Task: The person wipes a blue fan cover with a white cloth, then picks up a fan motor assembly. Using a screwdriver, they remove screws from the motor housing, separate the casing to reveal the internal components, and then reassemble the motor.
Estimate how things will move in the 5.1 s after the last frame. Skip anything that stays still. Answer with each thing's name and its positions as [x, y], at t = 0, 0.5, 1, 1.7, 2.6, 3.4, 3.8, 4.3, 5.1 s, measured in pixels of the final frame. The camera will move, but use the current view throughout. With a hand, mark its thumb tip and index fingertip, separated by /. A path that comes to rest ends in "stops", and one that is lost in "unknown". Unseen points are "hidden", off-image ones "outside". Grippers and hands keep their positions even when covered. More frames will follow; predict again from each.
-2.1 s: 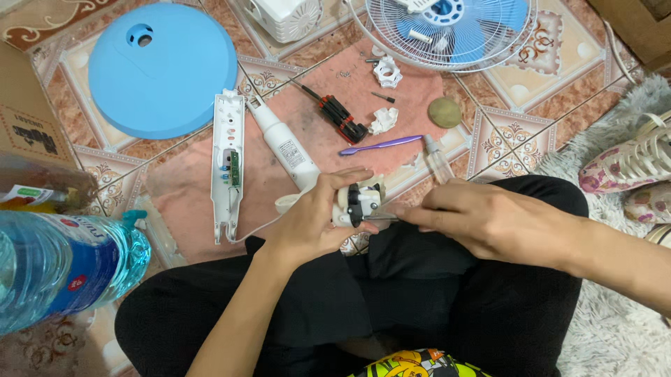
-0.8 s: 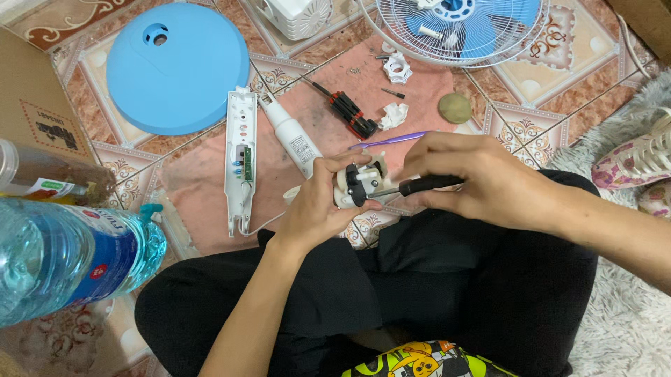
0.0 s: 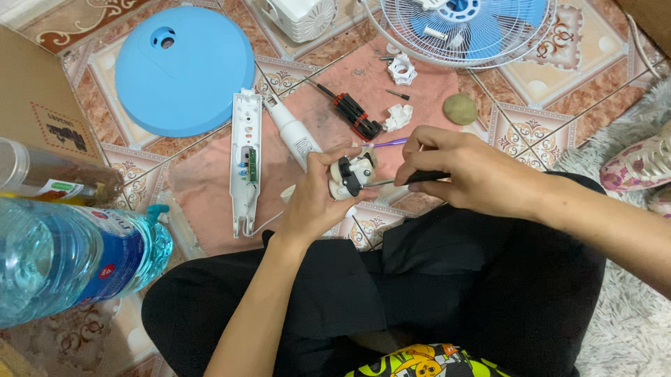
cream fan motor assembly: [350, 175] [349, 172] [344, 172] [327, 171] [224, 138] [265, 163] [295, 165] [344, 196] [335, 199]
black-handled screwdriver: [413, 178] [407, 180] [383, 198] [355, 188] [328, 187] [378, 145] [415, 114] [389, 199] [379, 199]
white fan pole tube: [296, 135] [296, 135] [296, 135] [296, 135] [284, 150] [152, 119] [160, 157] stops
black gearbox cover with white pin: [349, 176] [347, 173] [344, 170] [330, 167] hidden [211, 146] [273, 163] [343, 194] [341, 195]
left hand: [375, 204]/[346, 158] [370, 199]/[339, 164] [367, 204]/[335, 158] [357, 202]/[326, 154] [168, 120]/[213, 142] [219, 139]/[241, 140] [316, 196]/[284, 151] [363, 219]/[359, 186] [361, 218]/[347, 187]
right hand: [413, 193]/[398, 190] [414, 188]/[405, 181] [384, 195]/[363, 188] [357, 201]/[349, 187] [317, 209]/[338, 175] [319, 131]/[329, 121] [410, 130]/[409, 103] [386, 209]/[376, 196] [386, 200]/[394, 225]

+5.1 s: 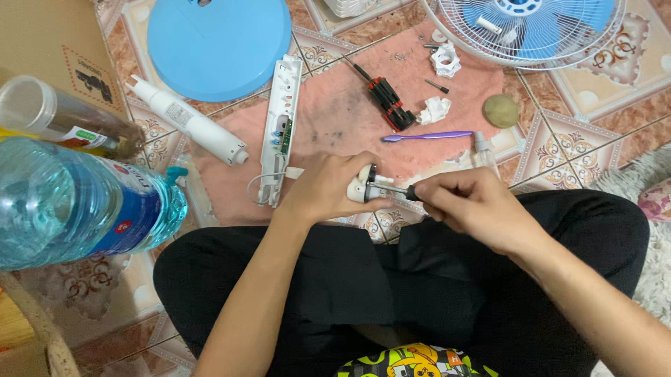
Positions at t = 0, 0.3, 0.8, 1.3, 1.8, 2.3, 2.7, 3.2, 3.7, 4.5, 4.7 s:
black-handled screwdriver: [411, 193] [408, 197] [406, 192] [400, 188] [415, 191] [414, 184] [421, 183] [421, 183] [410, 178] [398, 175] [389, 180]
left hand: [388, 210]/[377, 175] [385, 212]/[370, 179] [383, 212]/[370, 179] [382, 208]/[369, 174] [384, 207]/[371, 176] [385, 205]/[369, 173] [383, 202]/[367, 170] [385, 203]/[368, 172] [384, 204]/[371, 170] [390, 211]/[376, 170] [380, 236]/[382, 149]
right hand: [419, 194]/[424, 222] [413, 205]/[395, 200] [407, 213]/[391, 193] [417, 201]/[401, 188] [413, 184]/[413, 212] [416, 180]/[405, 172] [408, 203]/[406, 182] [412, 203]/[411, 164] [390, 186]/[385, 177] [382, 184]/[379, 180] [375, 192]/[371, 179]

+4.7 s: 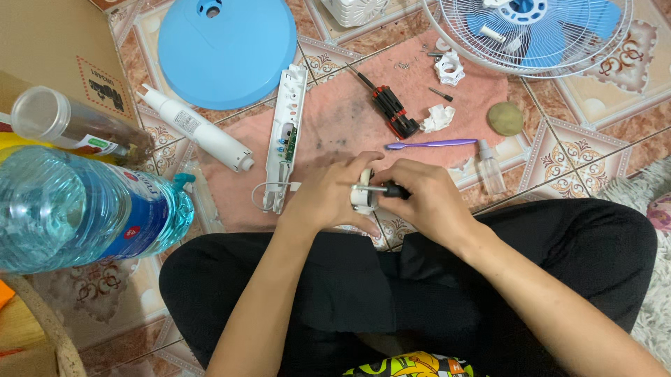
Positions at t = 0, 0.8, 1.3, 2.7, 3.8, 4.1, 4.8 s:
cream fan motor assembly: [364, 194] [348, 179] [283, 133] [221, 143] [253, 147] [232, 161] [290, 155]
black-handled screwdriver: [389, 190] [368, 190] [419, 165] [368, 179] stops
crumpled white tissue: [438, 118] [438, 118] [438, 118] [438, 118] [316, 130] [336, 113] [342, 130]
black gearbox cover with white pin: [372, 191] [352, 172] hidden hidden hidden hidden hidden
left hand: [381, 244]/[384, 157] [368, 219]/[360, 172] [271, 149]/[282, 131] [190, 146]/[242, 119] [202, 149]/[258, 132] [200, 159]/[253, 139] [241, 155]/[298, 115]
right hand: [377, 200]/[373, 188] [373, 188]/[369, 174] [406, 182]/[418, 178] [388, 150]/[389, 137] [321, 137]/[326, 124] [340, 126]/[343, 122] [351, 140]/[351, 129]

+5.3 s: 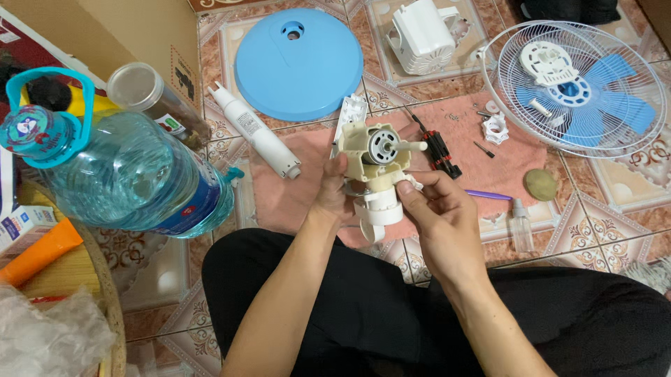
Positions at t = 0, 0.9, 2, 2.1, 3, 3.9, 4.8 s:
cream fan motor assembly: [374, 160] [383, 166] [384, 150] [384, 146] [407, 172] [436, 201] [430, 195]
black-handled screwdriver: [408, 211] [408, 211] [408, 211] [408, 211] [528, 175] [500, 181] [426, 139]
crumpled white tissue: [411, 182] [407, 204] [489, 161] [489, 161] [489, 161] [489, 161] hidden
black gearbox cover with white pin: hidden [342, 144] [343, 139] [343, 135] [386, 166] [415, 192] [395, 185]
left hand: [347, 149]/[380, 140] [368, 174]/[387, 150] [383, 153]/[373, 136] [386, 145]/[371, 130] [419, 204]/[401, 160] [441, 235]/[435, 183] [436, 230]/[415, 176]
right hand: [405, 189]/[403, 183] [426, 222]/[411, 215] [490, 185]/[493, 171] [471, 206]/[467, 196] [556, 183]/[540, 178] [504, 192]/[507, 182] [429, 147]/[431, 153]

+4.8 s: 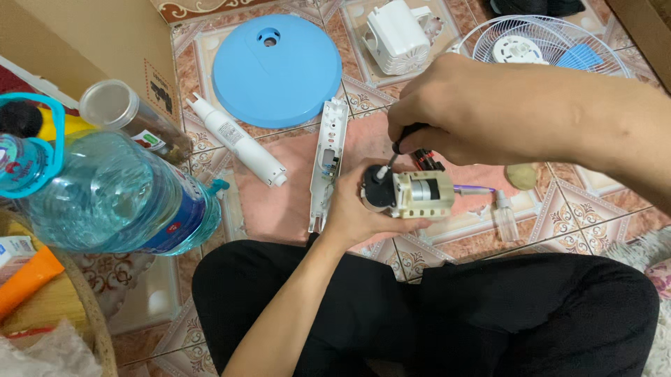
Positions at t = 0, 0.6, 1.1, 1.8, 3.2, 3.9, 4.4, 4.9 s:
cream fan motor assembly: [413, 194] [422, 208] [415, 196] [414, 201] [424, 208] [425, 208] [420, 202] [420, 201]
black-handled screwdriver: [404, 141] [423, 161] [431, 129] [402, 161] [426, 162] [427, 160] [414, 144] [414, 156]
left hand: [422, 228]/[398, 176] [424, 242]/[401, 180] [417, 230]/[396, 170] [417, 239]/[397, 178] [424, 247]/[406, 186] [424, 248]/[406, 185] [422, 239]/[394, 187] [424, 239]/[403, 179]
right hand: [407, 149]/[410, 154] [440, 161]/[428, 174] [406, 147]/[406, 130] [462, 132]/[451, 152] [415, 151]/[474, 144] [418, 153]/[482, 143] [406, 154]/[454, 138] [393, 147]/[448, 141]

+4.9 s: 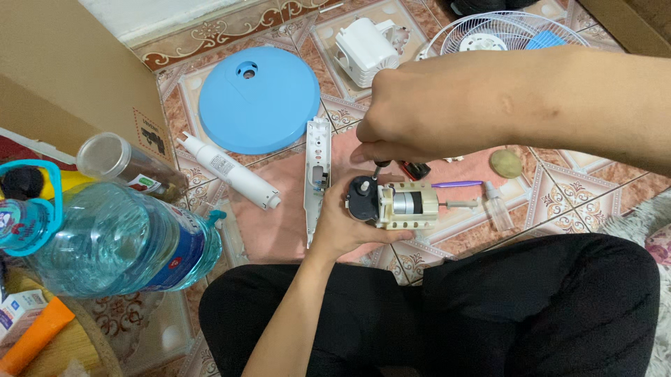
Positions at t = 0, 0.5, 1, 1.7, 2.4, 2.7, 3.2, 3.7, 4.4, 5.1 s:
cream fan motor assembly: [399, 204] [397, 203] [394, 201] [389, 206] [403, 216] [399, 213] [389, 211] [342, 245] [395, 225] [364, 187]
black-handled screwdriver: [381, 164] [381, 164] [383, 154] [434, 214] [450, 217] stops
black gearbox cover with white pin: [363, 198] [359, 197] [356, 196] [352, 194] [368, 200] [371, 185] [381, 197] [386, 204] hidden hidden
left hand: [408, 241]/[381, 186] [406, 239]/[379, 180] [404, 235]/[373, 188] [392, 248]/[375, 189] [403, 249]/[387, 198] [399, 249]/[396, 195] [394, 255]/[386, 191] [333, 289]/[353, 223] [390, 264]/[391, 199] [373, 224]/[348, 171]
right hand: [361, 159]/[411, 146] [363, 159]/[431, 144] [400, 137]/[395, 146] [440, 225]/[435, 212] [384, 191]/[388, 190] [394, 184]/[391, 182] [416, 170]/[411, 167] [416, 220]/[416, 219] [398, 226]/[398, 222] [389, 229]/[395, 224]

